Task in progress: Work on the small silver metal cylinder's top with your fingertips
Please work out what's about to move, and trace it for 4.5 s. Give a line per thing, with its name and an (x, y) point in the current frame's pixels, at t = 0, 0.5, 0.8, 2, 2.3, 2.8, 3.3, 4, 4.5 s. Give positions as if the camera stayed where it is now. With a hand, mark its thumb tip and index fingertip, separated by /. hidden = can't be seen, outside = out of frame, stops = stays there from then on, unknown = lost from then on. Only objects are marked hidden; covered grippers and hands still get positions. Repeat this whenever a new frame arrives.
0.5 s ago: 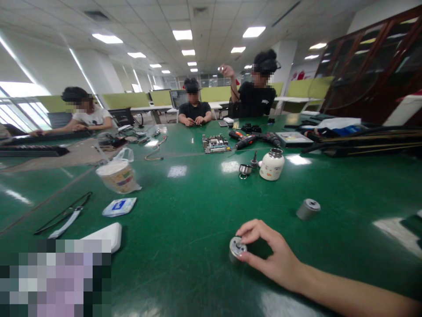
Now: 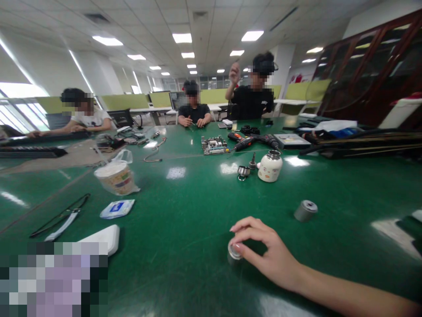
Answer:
tiny metal gear: hidden hidden hidden (242, 219) (244, 214) (241, 225) (238, 240) (246, 219) (243, 219)
right hand: (235, 245)/(230, 246) (243, 220)/(239, 213) (243, 220)/(239, 215) (244, 223)/(248, 218) (245, 215)/(248, 213) (240, 242)/(244, 241) (240, 235)/(245, 233) (257, 205)/(266, 223) (244, 220)/(242, 218)

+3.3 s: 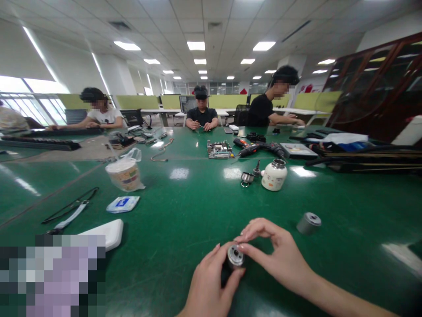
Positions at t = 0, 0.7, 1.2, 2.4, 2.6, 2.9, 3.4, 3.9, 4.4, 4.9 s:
tiny metal gear: (237, 246) (247, 226) (243, 226) (236, 250) (243, 220) (243, 222) (244, 220) (244, 218) (245, 217) (250, 221)
right hand: (240, 241)/(245, 239) (259, 213)/(266, 231) (245, 227)/(243, 225) (240, 244)/(243, 243) (246, 222)/(250, 222) (246, 225)/(250, 225) (238, 251)/(231, 242) (240, 249)/(236, 235) (246, 219)/(248, 216) (239, 247)/(240, 248)

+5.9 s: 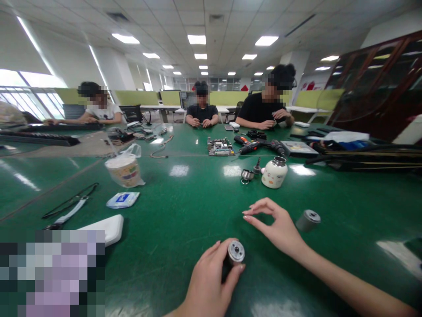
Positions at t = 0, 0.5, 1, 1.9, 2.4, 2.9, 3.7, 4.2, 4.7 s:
tiny metal gear: (244, 215) hidden hidden hidden hidden (244, 220) (244, 227) hidden hidden
right hand: (245, 218)/(251, 215) (238, 247)/(242, 249) (241, 247)/(245, 236) (236, 246)/(242, 246) (239, 243)/(243, 238) (245, 223)/(252, 221) (244, 227)/(251, 222) (238, 247)/(244, 243) (236, 248)/(241, 249)

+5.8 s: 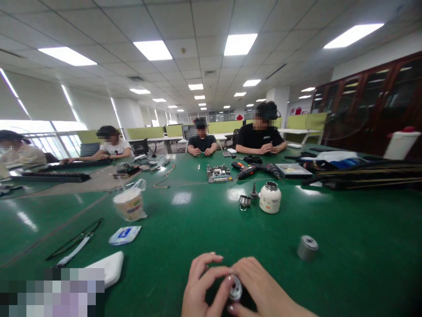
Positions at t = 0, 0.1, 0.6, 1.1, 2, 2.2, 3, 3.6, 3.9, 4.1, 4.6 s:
tiny metal gear: hidden (224, 258) (222, 262) hidden hidden (220, 253) hidden hidden (225, 258) (217, 259) (228, 269)
left hand: (224, 276)/(229, 270) (217, 266)/(222, 259) (215, 265)/(219, 259) (226, 279)/(235, 276) (230, 281)/(227, 267) (216, 260)/(213, 250) (231, 282)/(224, 264) (231, 287)/(219, 262) (218, 264)/(208, 248) (214, 262)/(208, 243) (222, 271)/(213, 254)

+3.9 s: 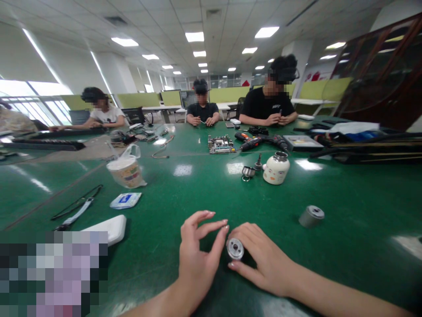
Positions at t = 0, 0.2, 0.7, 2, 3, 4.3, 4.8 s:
tiny metal gear: (228, 225) (219, 224) (231, 235) (226, 224) hidden (220, 225) (226, 228)
left hand: (220, 230)/(210, 216) (216, 227)/(210, 211) (224, 236)/(215, 221) (220, 228)/(214, 220) (233, 245)/(228, 239) (218, 226)/(214, 221) (221, 229)/(219, 230)

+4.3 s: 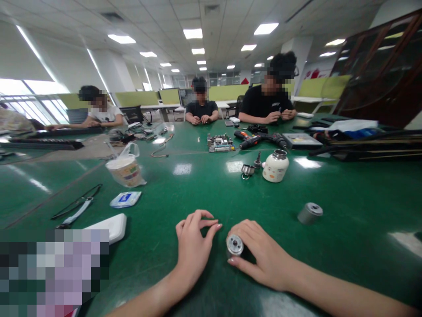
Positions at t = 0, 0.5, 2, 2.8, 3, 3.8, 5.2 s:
small silver metal cylinder: (234, 247) (235, 247) (235, 247) (239, 257) (241, 256) (243, 258) (237, 244)
tiny metal gear: (220, 223) (226, 225) hidden (217, 233) (235, 240) hidden hidden
left hand: (218, 224)/(214, 219) (221, 226)/(219, 228) (235, 245)/(242, 242) (216, 233)/(217, 230) (232, 240)/(233, 236) (249, 255)/(251, 249) (220, 230)/(217, 219)
right hand: (230, 262)/(231, 248) (230, 260)/(230, 247) (233, 256)/(228, 248) (239, 267)/(236, 256) (237, 271)/(237, 255) (237, 270)/(237, 255) (237, 254)/(235, 248)

